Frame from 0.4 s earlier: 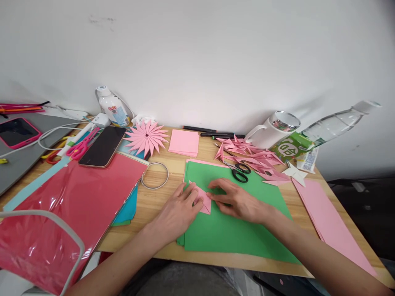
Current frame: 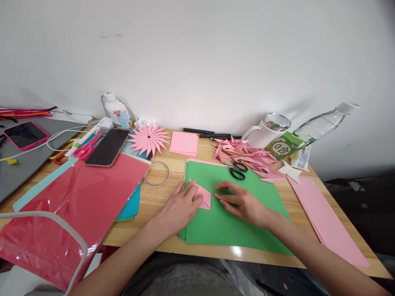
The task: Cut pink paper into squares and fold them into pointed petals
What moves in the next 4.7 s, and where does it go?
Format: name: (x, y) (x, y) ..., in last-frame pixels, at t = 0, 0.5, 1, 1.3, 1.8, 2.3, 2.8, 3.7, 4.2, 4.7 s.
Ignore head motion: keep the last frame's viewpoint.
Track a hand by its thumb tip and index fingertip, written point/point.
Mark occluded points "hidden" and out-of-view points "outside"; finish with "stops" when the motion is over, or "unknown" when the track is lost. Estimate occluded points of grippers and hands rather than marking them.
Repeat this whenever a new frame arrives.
folded pink paper: (202, 197) (202, 199) (205, 179) (207, 178) (207, 179) (208, 181) (209, 181) (206, 173) (202, 181) (200, 177)
left hand: (194, 203)/(200, 198) (198, 204)/(200, 201) (197, 172)/(200, 172) (200, 171)/(201, 166) (199, 172)/(198, 169) (199, 174)/(198, 171) (197, 172)/(196, 172) (205, 180)/(197, 182) (203, 174)/(198, 178) (202, 175)/(201, 172)
right hand: (222, 200)/(216, 201) (197, 190)/(202, 193) (200, 177)/(201, 178) (203, 176)/(204, 172) (204, 177)/(204, 177) (204, 178)/(204, 178) (204, 178)/(204, 177) (208, 170)/(214, 164) (202, 175)/(211, 177) (203, 176)/(203, 172)

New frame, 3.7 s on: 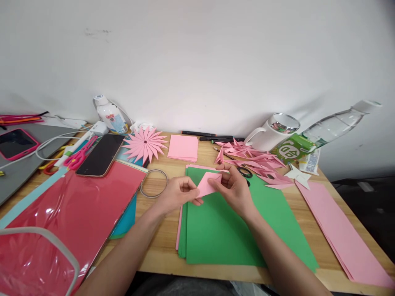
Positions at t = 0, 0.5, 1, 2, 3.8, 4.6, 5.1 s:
folded pink paper: (208, 184) (203, 193) (201, 188) (202, 192) (201, 192) (198, 191) (195, 183)
left hand: (207, 192)/(197, 194) (204, 186)/(199, 189) (203, 186)/(202, 182) (204, 189)/(196, 186) unknown
right hand: (209, 181)/(216, 172) (203, 187)/(213, 187) (204, 187)/(204, 182) (204, 191)/(206, 183) (204, 192)/(208, 180) (207, 185)/(204, 179) (200, 193)/(201, 192)

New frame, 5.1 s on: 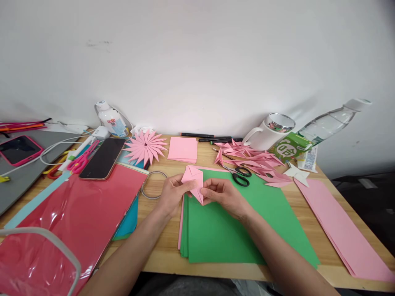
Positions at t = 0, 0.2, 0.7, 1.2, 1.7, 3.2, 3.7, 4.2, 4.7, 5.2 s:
folded pink paper: (194, 183) (193, 181) (192, 180) (192, 179) (193, 184) (199, 190) (199, 190) (199, 191) (200, 195) (201, 196)
left hand: (201, 183)/(199, 183) (199, 181)/(196, 180) (196, 179)/(193, 182) (197, 179)/(191, 187) (199, 186)/(192, 189) (205, 187)/(193, 192) (204, 187)/(198, 185) (205, 185)/(199, 185) (203, 184)/(197, 187) (202, 187)/(196, 184)
right hand: (200, 192)/(201, 192) (199, 191)/(203, 197) (198, 189)/(194, 200) (196, 197)/(193, 202) (201, 195)/(197, 194) (202, 191)/(205, 185) (202, 189)/(202, 181) (203, 186)/(202, 184) (203, 186)/(202, 187) (202, 190)/(205, 184)

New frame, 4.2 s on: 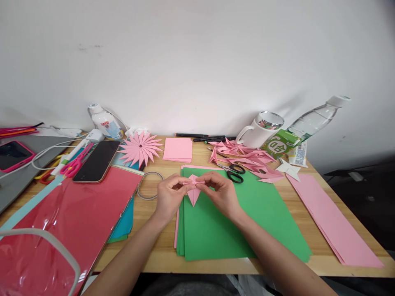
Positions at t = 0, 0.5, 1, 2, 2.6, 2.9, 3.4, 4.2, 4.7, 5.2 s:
folded pink paper: (193, 190) (194, 193) (195, 194) (191, 176) (190, 177) (191, 177) (193, 178) (194, 178) (195, 182) (196, 186)
left hand: (198, 184)/(194, 184) (197, 183)/(191, 186) (196, 186)/(190, 183) (194, 182)/(194, 178) (197, 181)/(196, 184) (197, 183)/(194, 185) (198, 185)/(194, 185) (199, 186)/(195, 183) (200, 190)/(193, 186) (195, 190)/(193, 192)

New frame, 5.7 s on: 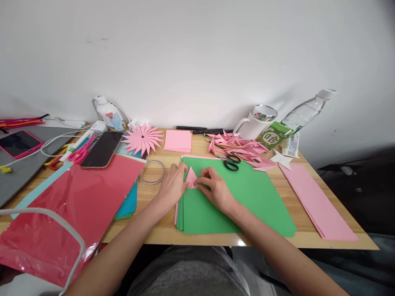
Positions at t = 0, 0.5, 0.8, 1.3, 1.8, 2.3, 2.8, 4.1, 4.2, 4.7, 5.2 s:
left hand: (187, 184)/(188, 176) (185, 196)/(194, 188) (185, 202)/(192, 189) (188, 196)/(192, 188) (189, 196)/(192, 189) (197, 196)/(195, 185) (202, 203)/(194, 192) (185, 178)/(194, 176) (187, 178)/(194, 178) (178, 190)/(192, 186) (186, 177)/(183, 168)
right hand: (197, 184)/(193, 185) (200, 191)/(190, 186) (202, 191)/(189, 184) (202, 191)/(189, 184) (202, 190)/(190, 184) (213, 188)/(199, 182) (207, 191)/(200, 195) (194, 205)/(186, 188) (194, 204)/(185, 188) (198, 193)/(190, 185) (190, 178)/(193, 180)

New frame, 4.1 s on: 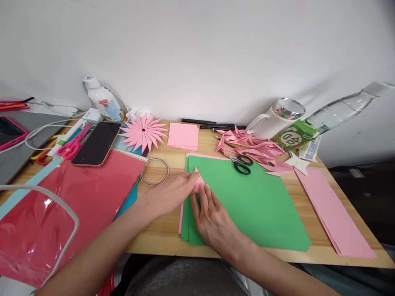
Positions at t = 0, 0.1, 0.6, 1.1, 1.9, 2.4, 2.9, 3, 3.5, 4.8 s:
folded pink paper: (197, 182) (198, 182) (198, 180) (198, 176) (195, 164) (193, 167) (198, 175) (199, 175) (199, 174) (200, 169)
left hand: (193, 184)/(202, 181) (195, 185)/(202, 183) (184, 196)/(199, 191) (194, 183)/(190, 171) (201, 164)/(200, 163) (199, 167)/(200, 165) (202, 173)/(200, 174) (203, 174)/(202, 177) (204, 175)/(203, 167) (207, 168)/(198, 176)
right hand: (201, 212)/(192, 192) (200, 211)/(191, 193) (206, 199)/(196, 189) (197, 183)/(200, 185) (206, 172)/(208, 169) (210, 173)/(205, 173) (207, 168)/(202, 181) (204, 170)/(204, 183) (204, 170)/(204, 182) (205, 170)/(207, 172)

